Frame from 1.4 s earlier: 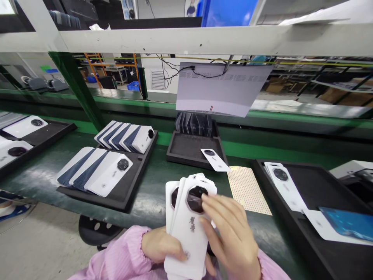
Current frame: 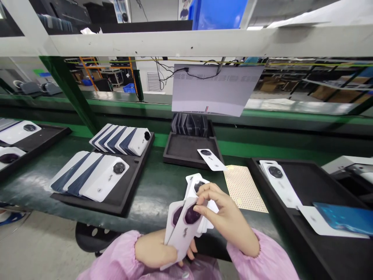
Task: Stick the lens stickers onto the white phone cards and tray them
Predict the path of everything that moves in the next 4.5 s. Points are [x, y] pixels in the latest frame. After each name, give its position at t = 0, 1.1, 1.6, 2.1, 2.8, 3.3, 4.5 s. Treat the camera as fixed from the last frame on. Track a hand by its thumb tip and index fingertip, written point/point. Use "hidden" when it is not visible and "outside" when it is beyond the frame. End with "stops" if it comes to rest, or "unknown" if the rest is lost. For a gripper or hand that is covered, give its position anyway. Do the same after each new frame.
white phone card: [184, 232] [188, 232] [190, 234] [191, 236] [189, 241] [184, 238] [189, 243]
white phone card: [173, 222] [165, 220] [170, 219] [174, 218] [172, 224] [164, 220] [170, 226]
left hand: [178, 262]/[196, 250] [186, 278]/[203, 269] unknown
right hand: [196, 203]/[198, 206] [202, 256]/[193, 246] [204, 254]/[195, 242] [201, 201]/[201, 186] [200, 209]/[201, 202] [200, 224]/[194, 227] [194, 239]/[196, 250]

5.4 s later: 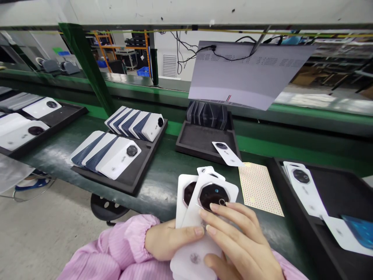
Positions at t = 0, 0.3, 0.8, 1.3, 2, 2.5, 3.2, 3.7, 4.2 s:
white phone card: [204, 227] [204, 226] [205, 229] [204, 231] [204, 230] [204, 231] [205, 230] [202, 222] [184, 179]
white phone card: [183, 206] [182, 205] [183, 207] [183, 208] [183, 207] [183, 207] [184, 206] [181, 202] [171, 165]
left hand: [203, 227]/[219, 247] [201, 228]/[220, 241] [204, 234]/[222, 251] [206, 236]/[230, 279] [202, 235]/[230, 253] [203, 238]/[231, 250] [203, 236]/[226, 251] [203, 222]/[226, 257] [186, 179]/[197, 193]
right hand: [211, 251]/[208, 233] [219, 247]/[213, 226] [219, 252]/[214, 228] [219, 250]/[217, 228] [224, 250]/[222, 233] [226, 251]/[223, 236] [226, 245]/[223, 232] [254, 237]/[257, 224] [264, 199]/[261, 199]

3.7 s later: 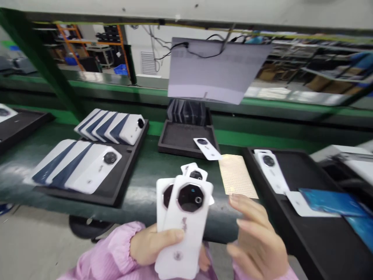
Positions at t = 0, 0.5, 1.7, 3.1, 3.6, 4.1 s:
white phone card: [185, 227] [167, 183] [168, 185] [181, 222] [184, 225] [184, 225]
white phone card: [163, 210] [153, 171] [152, 171] [165, 203] [171, 204] [171, 204]
left hand: [185, 228]/[209, 259] [169, 183]/[181, 195] [169, 186]/[182, 196] [184, 221]/[205, 250] [187, 227]/[205, 251] [188, 227]/[207, 252]
right hand: [231, 234]/[232, 221] [242, 189]/[240, 190] [235, 187]/[235, 189] [197, 195]/[196, 202] [192, 197]/[191, 203] [197, 196]/[194, 191]

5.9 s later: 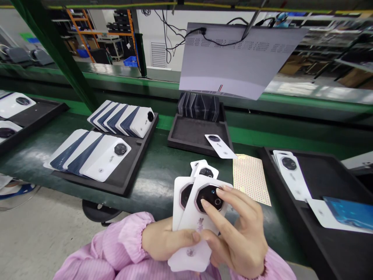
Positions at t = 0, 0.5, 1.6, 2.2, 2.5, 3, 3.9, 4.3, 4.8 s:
white phone card: [199, 225] [197, 219] [178, 205] [181, 200] [182, 203] [189, 211] [194, 218] [195, 215] [189, 206]
white phone card: [180, 205] [177, 196] [164, 183] [162, 182] [165, 183] [174, 189] [179, 192] [180, 192] [174, 191]
tiny round sticker: hidden [197, 191] [178, 173] [177, 171] [182, 174] [191, 182] [197, 187] hidden hidden
left hand: [208, 230]/[230, 264] [199, 221]/[223, 255] [180, 194]/[209, 206] [180, 192]/[208, 203] [184, 195]/[211, 212] [192, 205]/[217, 225] [198, 213]/[218, 239] [198, 215]/[215, 235] [192, 212]/[204, 223]
right hand: [208, 225]/[203, 203] [233, 216]/[233, 207] [233, 211]/[223, 208] [236, 211]/[228, 196] [233, 204]/[225, 194] [254, 192]/[250, 196] [209, 177]/[207, 183] [198, 187]/[200, 166] [202, 191]/[201, 177]

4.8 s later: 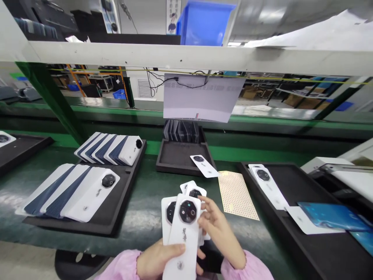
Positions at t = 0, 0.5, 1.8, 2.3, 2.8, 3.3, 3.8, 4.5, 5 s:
white phone card: [184, 236] [220, 164] [203, 165] stops
white phone card: [168, 222] [171, 234] [190, 257] [193, 266] [194, 264] [195, 260] [198, 237] [195, 214] [191, 212]
stack of white phone cards: [196, 194] [196, 194] [196, 194] [196, 194] [196, 194] [196, 194] [196, 194] [198, 218] [190, 220]
left hand: [187, 243]/[201, 255] [166, 221]/[190, 220] [174, 234]/[214, 271] [177, 237]/[218, 268] [178, 235]/[216, 261] [179, 233]/[218, 266] [184, 243]/[191, 240] [195, 225]/[182, 201] [186, 226]/[180, 200]
right hand: [194, 217]/[193, 202] [220, 161]/[218, 161] [206, 241]/[196, 245] outside outside [218, 278]/[207, 273] [205, 208]/[201, 202] [193, 207]/[197, 199] [187, 208]/[193, 199]

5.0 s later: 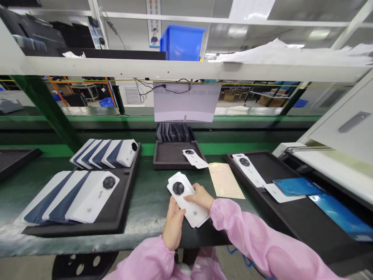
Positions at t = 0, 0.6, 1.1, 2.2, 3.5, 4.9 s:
stack of white phone cards: [188, 201] [171, 201] [193, 206] [115, 219] [92, 209] [94, 199]
left hand: [186, 210]/[178, 191] [163, 189]/[157, 181] [172, 184]/[176, 182] [104, 224]/[109, 212] [96, 224]/[90, 207] [115, 203]/[106, 186]
right hand: [184, 198]/[189, 190] [184, 204]/[180, 201] [197, 210]/[201, 204] [128, 195]/[131, 184] [103, 186]/[112, 180] [182, 246]/[173, 233]

